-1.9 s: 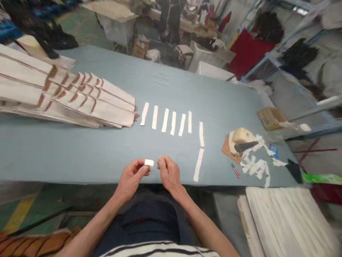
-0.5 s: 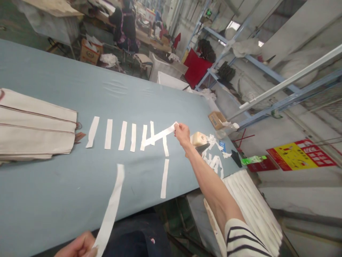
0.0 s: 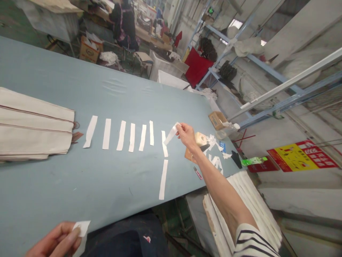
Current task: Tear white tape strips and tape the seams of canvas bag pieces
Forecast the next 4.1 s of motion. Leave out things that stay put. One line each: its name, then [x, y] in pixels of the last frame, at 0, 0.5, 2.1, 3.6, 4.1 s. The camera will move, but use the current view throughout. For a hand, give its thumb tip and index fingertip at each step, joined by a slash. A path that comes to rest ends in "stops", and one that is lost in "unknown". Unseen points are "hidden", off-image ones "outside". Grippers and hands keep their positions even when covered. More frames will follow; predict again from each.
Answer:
short white tape strip: [171, 134] [158, 157] [151, 166] [153, 172] [153, 172]
short white tape strip: hidden [107, 190] hidden [176, 169] [177, 168]
right hand: [177, 125]/[174, 129] [161, 162]/[158, 163] [148, 183]/[147, 180] [177, 154]/[175, 157] [182, 155]/[178, 154]

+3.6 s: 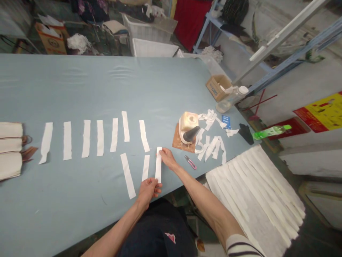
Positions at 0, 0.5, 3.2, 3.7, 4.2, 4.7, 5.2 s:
layered bundle of white tape: hidden hidden [237, 198] [233, 198] [236, 200] [239, 202] [253, 211]
left hand: [159, 178]/[159, 179] [161, 180]/[162, 181] [224, 213]/[204, 210] unknown
right hand: [157, 148]/[157, 151] [162, 149]/[159, 148] [270, 252]/[268, 244] unknown

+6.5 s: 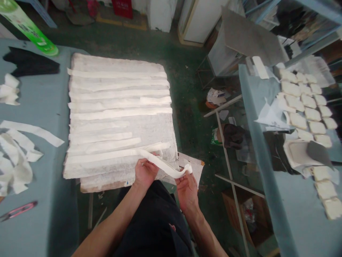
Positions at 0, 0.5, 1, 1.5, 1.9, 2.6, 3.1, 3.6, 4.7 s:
layered bundle of white tape: [163, 166] [160, 173] [143, 178] [123, 184] [124, 187] [124, 189] [124, 190] [121, 191] [104, 211]
right hand: [185, 170]/[185, 167] [179, 176]/[177, 178] [172, 168]/[172, 168] [149, 155]/[147, 155] [143, 157]/[138, 149] [135, 160]/[134, 152] [136, 161]/[137, 161] [137, 161]/[136, 160] [140, 159]/[142, 155]

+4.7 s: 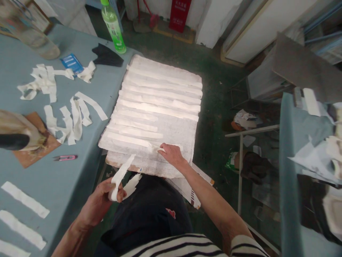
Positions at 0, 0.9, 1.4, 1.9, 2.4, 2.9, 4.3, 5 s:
layered bundle of white tape: [119, 183] [97, 210] outside outside outside outside outside outside
left hand: [120, 182]/[119, 196] [95, 217]/[103, 214] outside outside outside unknown
right hand: [159, 151]/[161, 148] [192, 162]/[191, 162] outside outside outside outside outside outside

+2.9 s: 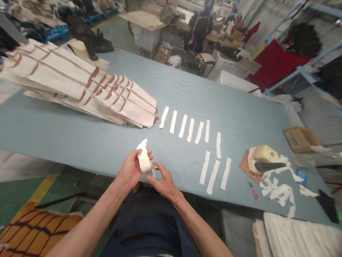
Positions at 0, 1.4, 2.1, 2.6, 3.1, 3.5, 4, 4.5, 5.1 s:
layered bundle of white tape: [145, 160] [161, 150] [153, 167] [152, 169] [151, 164] [158, 169] [161, 174] [146, 179] [153, 170]
short white tape strip: hidden hidden hidden hidden hidden [164, 146] [195, 137] [222, 124] [218, 142]
left hand: [143, 152]/[145, 149] [150, 161]/[154, 161] [154, 164]/[158, 158] [157, 173]/[161, 164] [157, 166]/[160, 168] [162, 167]/[162, 177] [154, 179]/[156, 183] [151, 173]/[149, 175] [152, 165]/[157, 163]
right hand: [147, 178]/[148, 169] [163, 158]/[162, 159] [159, 183]/[158, 178] [157, 166]/[151, 160] [153, 161]/[151, 161] [166, 145]/[165, 150] [208, 123]/[208, 127] [224, 119]/[222, 123] [220, 138]/[216, 140]

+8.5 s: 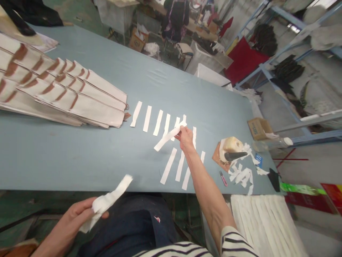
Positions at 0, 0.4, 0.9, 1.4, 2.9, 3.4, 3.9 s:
layered bundle of white tape: [106, 203] [95, 190] [107, 185] [119, 178] [122, 187] [102, 200] [105, 187]
short white tape strip: [169, 136] [174, 136] [160, 159] [157, 165] stops
short white tape strip: hidden hidden hidden hidden [158, 142] [168, 133] [163, 139]
left hand: [102, 207]/[105, 209] [98, 197]/[99, 189] [110, 181]/[112, 174] [119, 176]/[125, 165] [115, 197]/[118, 203] [107, 196]/[112, 199] [107, 185]/[110, 189]
right hand: [180, 123]/[179, 130] [177, 132]/[176, 138] [151, 177]/[152, 173] [148, 174]/[147, 166] [171, 123]/[171, 129] [177, 120]/[178, 126] [165, 137]/[163, 139]

